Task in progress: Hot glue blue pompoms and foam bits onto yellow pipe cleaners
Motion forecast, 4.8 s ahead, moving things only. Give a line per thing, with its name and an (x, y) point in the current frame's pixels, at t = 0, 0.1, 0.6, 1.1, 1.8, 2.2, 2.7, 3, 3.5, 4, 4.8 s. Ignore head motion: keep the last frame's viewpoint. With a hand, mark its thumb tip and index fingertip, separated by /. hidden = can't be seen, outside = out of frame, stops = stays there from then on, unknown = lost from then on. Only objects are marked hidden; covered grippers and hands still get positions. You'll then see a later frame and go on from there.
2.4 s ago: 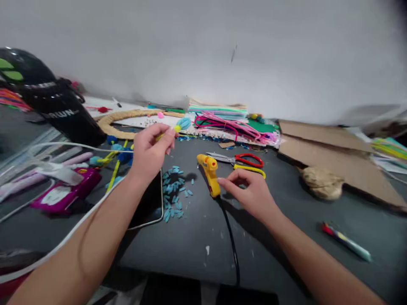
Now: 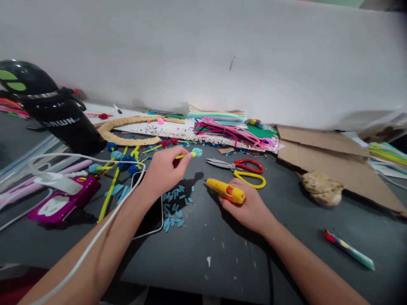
yellow pipe cleaner with blue bud: (193, 154) (193, 155) (190, 150) (193, 153) (191, 153) (200, 153) (220, 161) (221, 164) (220, 166) stops
long translucent glue stick: hidden hidden hidden hidden hidden (299, 141) (346, 229) (334, 233) (331, 242) (321, 242) (307, 253)
left hand: (192, 156)/(190, 161) (192, 157)/(190, 161) (188, 153)/(187, 156) (190, 155)/(190, 159) (189, 155)/(189, 160) (197, 156)/(194, 161) (217, 163)/(215, 167) (220, 167)/(217, 171) (218, 167)/(215, 172) stops
right hand: (223, 198)/(229, 203) (221, 197)/(228, 202) (254, 186)/(245, 177) (248, 142)/(242, 141) (239, 117)/(239, 118) (263, 160)/(257, 161) (257, 190)/(258, 193) (260, 197)/(257, 196) (256, 198)/(248, 195) (253, 200)/(246, 195) (252, 209)/(244, 204)

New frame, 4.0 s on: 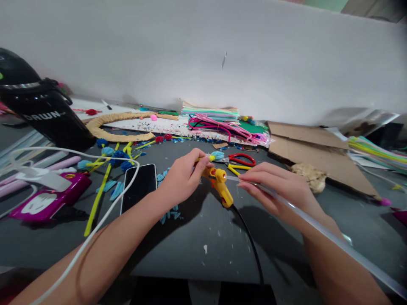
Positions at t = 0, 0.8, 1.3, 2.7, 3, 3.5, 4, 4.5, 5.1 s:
yellow pipe cleaner with blue bud: (212, 158) (213, 159) (213, 160) (213, 161) (213, 162) (213, 161) (192, 143) (201, 155) (204, 158)
yellow hot glue gun: (220, 183) (220, 183) (220, 183) (219, 183) (218, 184) (221, 183) (245, 163) (245, 170) (242, 171)
long translucent glue stick: (307, 219) (292, 228) (304, 202) (266, 225) (278, 216) (275, 220) (310, 199) (312, 207) (317, 202)
left hand: (210, 159)/(210, 163) (210, 159)/(209, 165) (211, 161)/(210, 166) (211, 163)/(210, 167) (211, 163)/(209, 167) (210, 162)/(209, 168) (188, 143)/(188, 151) (199, 160)/(197, 161) (201, 163)/(200, 164)
right hand: (246, 188)/(239, 182) (245, 196)/(238, 191) (238, 183)/(240, 185) (231, 183)/(224, 180) (224, 180)/(227, 179) (211, 197)/(221, 184) (233, 172)/(232, 171) (229, 175)/(233, 184) (228, 177)/(230, 180)

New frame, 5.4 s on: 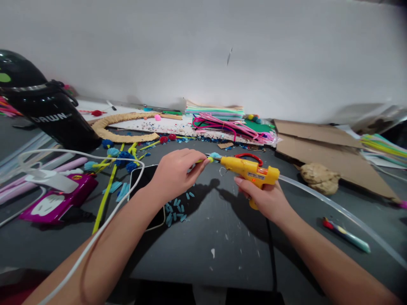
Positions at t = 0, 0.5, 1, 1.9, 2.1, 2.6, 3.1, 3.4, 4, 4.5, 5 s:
yellow pipe cleaner with blue bud: (211, 159) (210, 159) (210, 159) (193, 141) (192, 141) (192, 143) (193, 146) (195, 147) (204, 153) (207, 156) (210, 177)
yellow hot glue gun: (251, 172) (252, 172) (255, 172) (231, 170) stops
long translucent glue stick: (342, 211) (344, 210) (348, 208) (322, 199) (323, 206) (333, 213) stops
small blue foam bit: hidden hidden hidden hidden hidden hidden hidden (190, 195) (209, 190) (214, 192) (225, 178)
left hand: (207, 164)/(206, 164) (207, 164)/(205, 164) (205, 164)/(205, 163) (189, 143)/(189, 148) (188, 143)/(189, 148) (190, 145)/(188, 149) (192, 148)/(191, 152) (193, 149)/(193, 153) (203, 155)/(201, 157) (203, 161)/(203, 161) (207, 177)/(205, 179)
right hand: (236, 178)/(236, 182) (237, 178)/(238, 182) (239, 177)/(238, 179) (227, 180)/(233, 180) (232, 185)/(240, 183) (248, 222)/(264, 228) (187, 197)/(190, 194) (193, 195)/(193, 197) (216, 193)/(210, 193) (218, 192)/(214, 189) (231, 181)/(230, 179)

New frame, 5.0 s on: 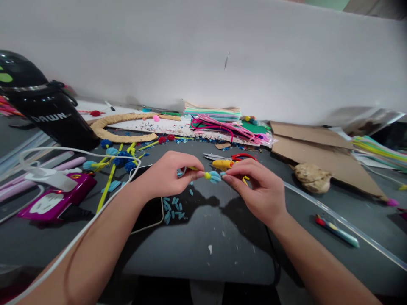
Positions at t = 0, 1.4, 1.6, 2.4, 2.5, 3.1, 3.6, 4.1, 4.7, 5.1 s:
yellow pipe cleaner with blue bud: (207, 175) (209, 193) (209, 192) (207, 180) (208, 179) (210, 176) (211, 176) (210, 173) (211, 172) (213, 175)
small blue foam bit: (221, 176) (212, 188) (212, 189) hidden hidden hidden hidden hidden hidden hidden
left hand: (204, 175)/(203, 177) (204, 188)/(203, 195) (204, 187)/(203, 194) (204, 177)/(202, 181) (205, 177)/(203, 180) (207, 179)/(205, 180) (207, 179)/(206, 181) (206, 177)/(208, 178) (206, 176)/(209, 176) (208, 177)/(212, 178)
right hand: (227, 178)/(227, 176) (221, 189)/(214, 191) (221, 190)/(213, 192) (228, 182)/(223, 181) (227, 181)/(224, 181) (223, 182)/(223, 180) (223, 181)/(223, 183) (226, 178)/(228, 180) (221, 181)/(222, 176) (221, 181)/(223, 181)

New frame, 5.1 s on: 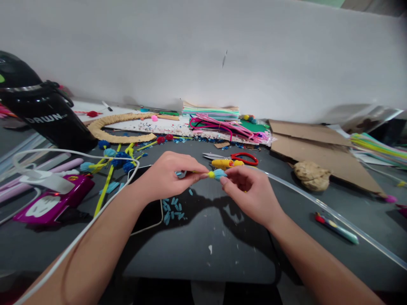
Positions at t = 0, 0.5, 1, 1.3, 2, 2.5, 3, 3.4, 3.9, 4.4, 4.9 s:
yellow pipe cleaner with blue bud: (212, 175) (212, 173) (207, 174) (205, 167) (208, 174) (208, 177) (204, 168) (199, 160) (193, 153) (195, 156) (199, 157)
yellow hot glue gun: (229, 165) (229, 165) (229, 165) (229, 165) (229, 165) (229, 165) (229, 165) (229, 165) (233, 170) (235, 167) (237, 167)
long translucent glue stick: (323, 206) (323, 206) (323, 206) (323, 206) (323, 206) (323, 206) (323, 206) (323, 206) (322, 203) (314, 195) (322, 200)
left hand: (207, 177)/(211, 178) (207, 177)/(210, 176) (206, 179)/(205, 181) (202, 170)/(201, 175) (207, 178)/(206, 183) (207, 180)/(205, 184) (202, 170)/(199, 177) (199, 162)/(192, 172) (194, 157)/(186, 167) (196, 159)/(190, 167) (199, 160)/(193, 168)
right hand: (220, 181)/(223, 180) (220, 180)/(223, 178) (221, 183)/(219, 176) (221, 182)/(218, 172) (222, 181)/(221, 174) (221, 181)/(221, 178) (228, 175)/(228, 185) (220, 205)/(234, 212) (230, 182)/(241, 183) (227, 175)/(227, 177) (228, 177)/(227, 179)

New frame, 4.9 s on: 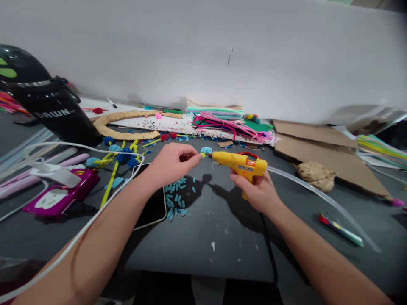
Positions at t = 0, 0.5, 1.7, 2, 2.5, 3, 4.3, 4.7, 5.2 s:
yellow pipe cleaner with blue bud: (203, 154) (203, 155) (203, 154) (203, 150) (200, 145) (200, 146) (198, 144) (204, 148) (204, 148)
yellow hot glue gun: (242, 165) (242, 165) (245, 164) (247, 161) (231, 167) (235, 170) stops
long translucent glue stick: (329, 199) (333, 202) (340, 205) (340, 204) (314, 194) (321, 217) (323, 219) stops
small blue foam bit: hidden hidden hidden hidden hidden hidden (194, 189) (203, 182) (203, 189)
left hand: (204, 157)/(197, 165) (204, 158)/(198, 165) (204, 158)/(198, 165) (204, 154)/(197, 162) (200, 149)/(195, 158) (200, 150)/(195, 158) (200, 148)/(195, 156) (204, 151)/(200, 159) (205, 151)/(199, 160)
right hand: (232, 175)/(231, 177) (232, 176)/(232, 178) (235, 175)/(235, 174) (237, 170)/(236, 171) (224, 176)/(229, 178) (233, 190)/(253, 194) (197, 187)/(193, 188) (210, 184)/(201, 183) (211, 192)/(205, 193)

